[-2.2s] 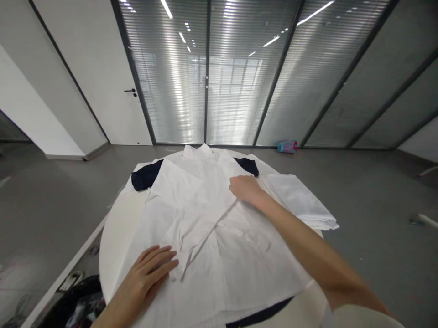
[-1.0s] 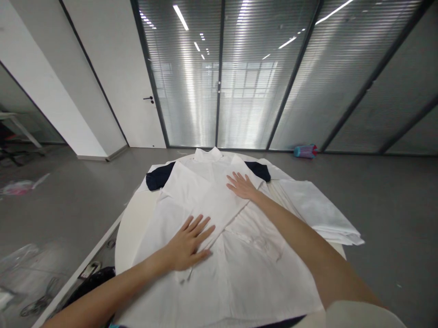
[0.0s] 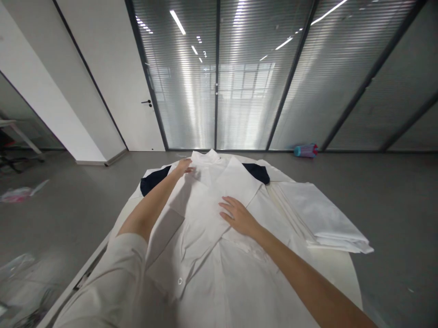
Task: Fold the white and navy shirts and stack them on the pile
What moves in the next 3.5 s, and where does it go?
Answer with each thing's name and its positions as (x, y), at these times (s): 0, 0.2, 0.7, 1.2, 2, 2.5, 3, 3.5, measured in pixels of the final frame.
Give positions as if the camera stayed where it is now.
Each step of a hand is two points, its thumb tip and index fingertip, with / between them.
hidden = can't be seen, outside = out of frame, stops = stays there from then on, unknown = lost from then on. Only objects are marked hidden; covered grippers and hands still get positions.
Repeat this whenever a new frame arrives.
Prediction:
left hand: (195, 158)/(194, 159) (191, 155)/(190, 155) (199, 157)/(199, 156) (212, 160)/(212, 157) (212, 171)/(216, 165) (199, 172)/(202, 172) (224, 169)/(222, 161) (221, 177)/(222, 174)

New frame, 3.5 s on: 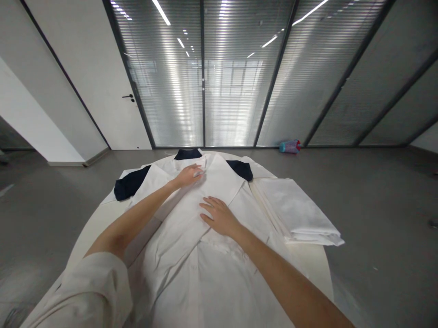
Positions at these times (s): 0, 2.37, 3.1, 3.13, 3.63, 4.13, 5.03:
white shirt: (200, 230) (184, 236) (169, 250) (169, 250) (170, 248) (162, 243) (179, 236)
left hand: (204, 176)/(205, 173) (280, 283)/(279, 284) outside outside outside outside unknown
right hand: (201, 215)/(199, 205) (233, 174)/(239, 175) (185, 177)/(193, 174) (186, 177)/(194, 173) (190, 169)/(196, 167) unknown

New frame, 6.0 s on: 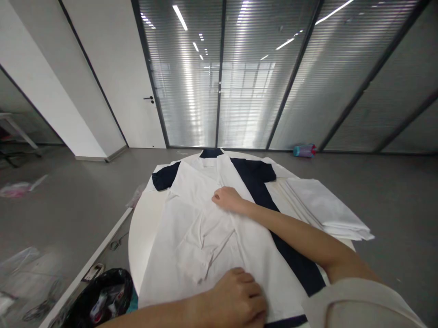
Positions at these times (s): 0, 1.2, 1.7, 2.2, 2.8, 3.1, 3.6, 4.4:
white shirt: (216, 228) (208, 237) (223, 227) (227, 224) (233, 218) stops
left hand: (265, 317)/(253, 311) outside (186, 169)/(186, 168) (187, 166)/(184, 166) (213, 165)/(213, 164) (215, 169)/(214, 168) (218, 164)/(217, 167) (221, 165)/(217, 160)
right hand: (215, 196)/(218, 200) (139, 315)/(145, 312) (204, 296)/(200, 301) (224, 297)/(223, 300) (248, 309)/(244, 309) (248, 307)/(252, 307) (241, 321)/(255, 312) (246, 314)/(263, 311)

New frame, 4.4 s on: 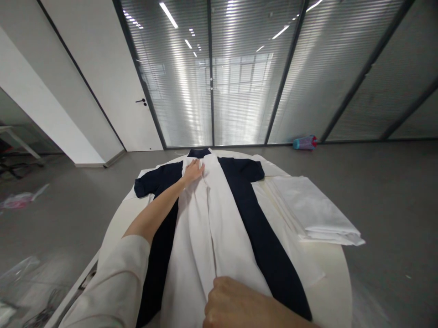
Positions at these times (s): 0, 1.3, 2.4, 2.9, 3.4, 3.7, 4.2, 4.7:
left hand: (204, 166)/(202, 161) (200, 170)/(195, 164) (203, 176)/(200, 168) (203, 249)/(204, 220) outside/(210, 287) outside/(214, 294) (211, 314)/(220, 297) (208, 313)/(217, 298)
right hand: outside outside outside outside (170, 253)/(169, 237) (163, 204)/(176, 188) (170, 176)/(181, 168) (173, 170)/(180, 168)

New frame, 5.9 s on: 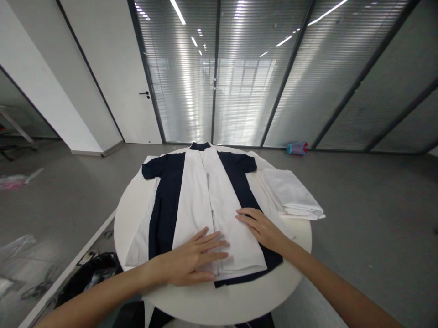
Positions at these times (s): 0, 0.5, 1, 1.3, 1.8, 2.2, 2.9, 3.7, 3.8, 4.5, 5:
white shirt: (211, 202) (211, 202) (210, 204) (208, 212) (209, 208) (207, 191) stops
left hand: (210, 278)/(229, 255) (162, 267)/(193, 260) (163, 262)/(190, 260) (160, 277)/(184, 265) (173, 234)/(179, 239) (183, 189)/(185, 198) (185, 205)/(185, 207) (186, 208)/(175, 189) (186, 209)/(175, 189) (189, 201)/(190, 191) (203, 208)/(205, 194)
right hand: (248, 223)/(235, 219) (267, 246)/(244, 241) (265, 245)/(243, 245) (258, 254)/(241, 250) (248, 227)/(238, 229) (234, 196)/(236, 205) (237, 199)/(238, 193) (239, 203)/(240, 190) (239, 203)/(240, 190) (226, 200)/(225, 190) (212, 205)/(213, 192)

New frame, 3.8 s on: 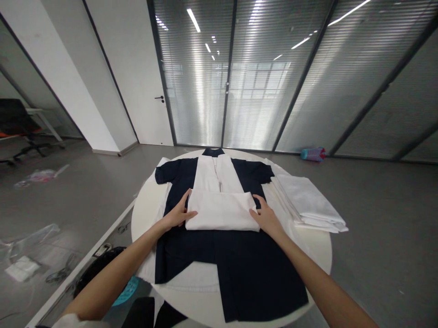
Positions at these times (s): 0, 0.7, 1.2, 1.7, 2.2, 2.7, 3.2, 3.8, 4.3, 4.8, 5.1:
white shirt: (221, 196) (219, 197) (219, 196) (220, 195) (220, 195) (220, 194) (225, 218) (223, 222) (224, 222) (224, 226) (224, 225)
left hand: (199, 212)/(188, 191) (202, 204)/(203, 194) (214, 212)/(217, 197) (203, 203)/(203, 191) (195, 229)/(212, 218) (197, 219)/(207, 214) (206, 228)/(212, 223) (223, 167)/(219, 167) (230, 176)/(227, 175) (209, 197)/(206, 194) (204, 197)/(193, 179)
right hand: (252, 209)/(253, 196) (240, 205)/(238, 195) (224, 209)/(225, 196) (234, 208)/(234, 199) (249, 230)/(241, 221) (251, 224)/(241, 219) (252, 233)/(240, 225) (242, 221)/(237, 218) (241, 219)/(237, 216) (242, 203)/(242, 194) (245, 204)/(244, 192)

